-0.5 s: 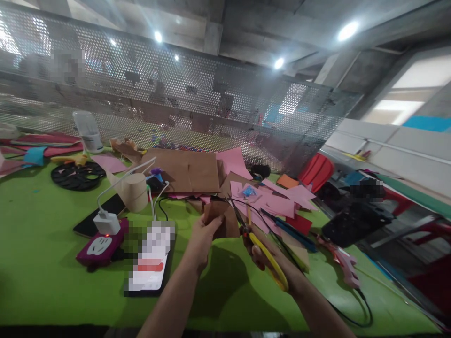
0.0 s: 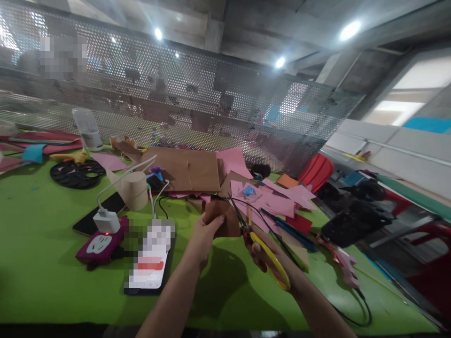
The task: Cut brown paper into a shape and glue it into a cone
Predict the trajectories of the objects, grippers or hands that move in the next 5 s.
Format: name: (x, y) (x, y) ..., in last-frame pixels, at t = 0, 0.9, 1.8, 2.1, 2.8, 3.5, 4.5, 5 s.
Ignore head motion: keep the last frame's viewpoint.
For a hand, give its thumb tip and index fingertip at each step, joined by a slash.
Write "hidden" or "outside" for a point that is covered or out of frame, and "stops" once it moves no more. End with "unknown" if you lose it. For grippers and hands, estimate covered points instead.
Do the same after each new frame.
small brown paper piece: (224, 219) (225, 218) (227, 219) (228, 221) (230, 223) (231, 225) (223, 213) (226, 212)
yellow-handled scissors: (256, 240) (261, 240) (267, 245) (271, 247) (280, 252) (284, 254) (264, 247) (264, 247)
left hand: (228, 215)/(226, 212) (228, 214)/(225, 211) (228, 215)/(227, 213) (230, 215)/(228, 214) (233, 219)/(231, 219) (236, 221)/(233, 220) (223, 214)/(221, 218) (231, 216)/(232, 217)
right hand: (250, 243)/(240, 237) (250, 242)/(245, 238) (256, 251)/(248, 240) (259, 252)/(251, 241) (267, 258)/(260, 246) (271, 260)/(264, 250) (241, 219)/(232, 204) (232, 227)/(231, 218)

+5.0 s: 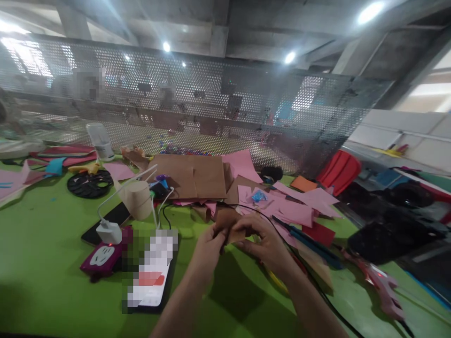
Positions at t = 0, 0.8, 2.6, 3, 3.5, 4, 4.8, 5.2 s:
small brown paper piece: (228, 223) (231, 223) (242, 225) (240, 224) (244, 228) (249, 227) (244, 226) (243, 228)
left hand: (234, 228)/(236, 228) (235, 233)/(236, 228) (235, 231)/(234, 230) (231, 232)/(234, 228) (231, 234)/(238, 227) (231, 239)/(242, 222) (231, 230)/(234, 232) (232, 231)/(235, 234)

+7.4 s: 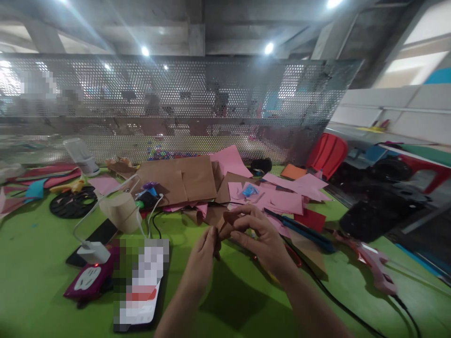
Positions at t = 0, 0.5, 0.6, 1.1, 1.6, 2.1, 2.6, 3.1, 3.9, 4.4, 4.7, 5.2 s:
small brown paper piece: (226, 226) (228, 226) (228, 226) (231, 227) (234, 225) (235, 224) (239, 222) (236, 224) (240, 221) (238, 222) (234, 224) (233, 223)
left hand: (217, 227)/(220, 242) (220, 228)/(226, 237) (221, 229)/(228, 237) (227, 231)/(236, 226) (222, 227)/(226, 245) (229, 236)/(231, 246) (231, 238)/(237, 245) (228, 237)/(233, 243) (229, 235)/(231, 242) (230, 236)/(233, 240) (226, 235)/(229, 243) (226, 233)/(229, 239)
right hand: (232, 232)/(231, 234) (230, 234)/(235, 236) (230, 233)/(237, 237) (237, 222)/(238, 229) (244, 214)/(242, 223) (243, 215)/(241, 222) (247, 213)/(245, 219) (244, 216)/(241, 223) (250, 211)/(249, 218) (245, 214)/(245, 222) (242, 217)/(241, 223) (241, 219)/(240, 221)

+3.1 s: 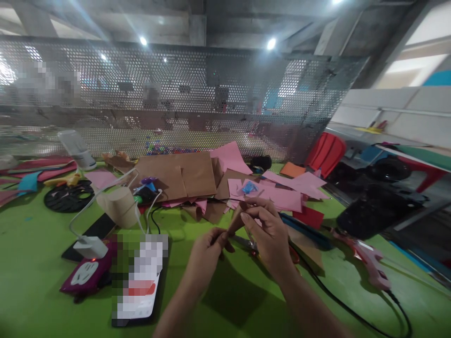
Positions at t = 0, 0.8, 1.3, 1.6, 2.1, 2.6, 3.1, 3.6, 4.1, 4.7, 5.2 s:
small brown paper piece: (237, 221) (241, 217) (239, 218) (235, 220) (233, 219) (237, 217) (239, 216) (229, 218) (223, 222) (214, 218) (214, 220)
left hand: (229, 233)/(233, 239) (229, 231)/(232, 238) (231, 232)/(233, 237) (226, 231)/(229, 239) (226, 229)/(229, 236) (226, 230)/(229, 239) (229, 231)/(232, 239) (219, 230)/(222, 212) (218, 233)/(223, 229) (211, 222)/(212, 222) (215, 225)/(218, 221)
right hand: (245, 212)/(242, 220) (251, 208)/(250, 215) (247, 211)/(246, 218) (243, 214)/(242, 220) (242, 216)/(241, 218) (247, 212)/(244, 214) (248, 210)/(245, 213) (236, 223)/(233, 226) (231, 228)/(226, 230) (231, 220)/(227, 212) (233, 220)/(231, 224)

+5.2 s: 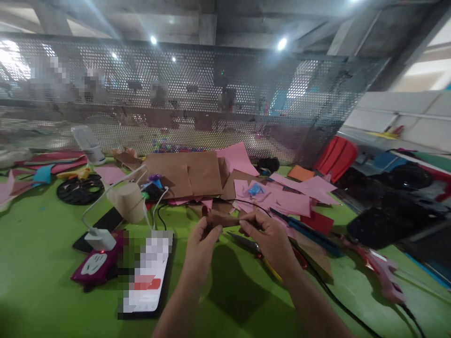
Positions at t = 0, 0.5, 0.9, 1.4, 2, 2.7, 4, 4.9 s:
small brown paper piece: (221, 220) (220, 221) (219, 221) (219, 221) (219, 222) (219, 221) (229, 214) (217, 217)
left hand: (223, 226)/(225, 221) (227, 226)/(232, 224) (222, 222)/(224, 220) (222, 222)/(222, 222) (224, 223)/(226, 221) (222, 222)/(222, 222) (227, 228)/(215, 213) (221, 220)/(226, 217)
right hand: (240, 221)/(238, 225) (234, 228)/(232, 226) (240, 221)/(241, 228) (240, 223)/(238, 225) (239, 223)/(240, 229) (239, 222)/(238, 223) (238, 224)/(240, 227) (233, 225)/(235, 217)

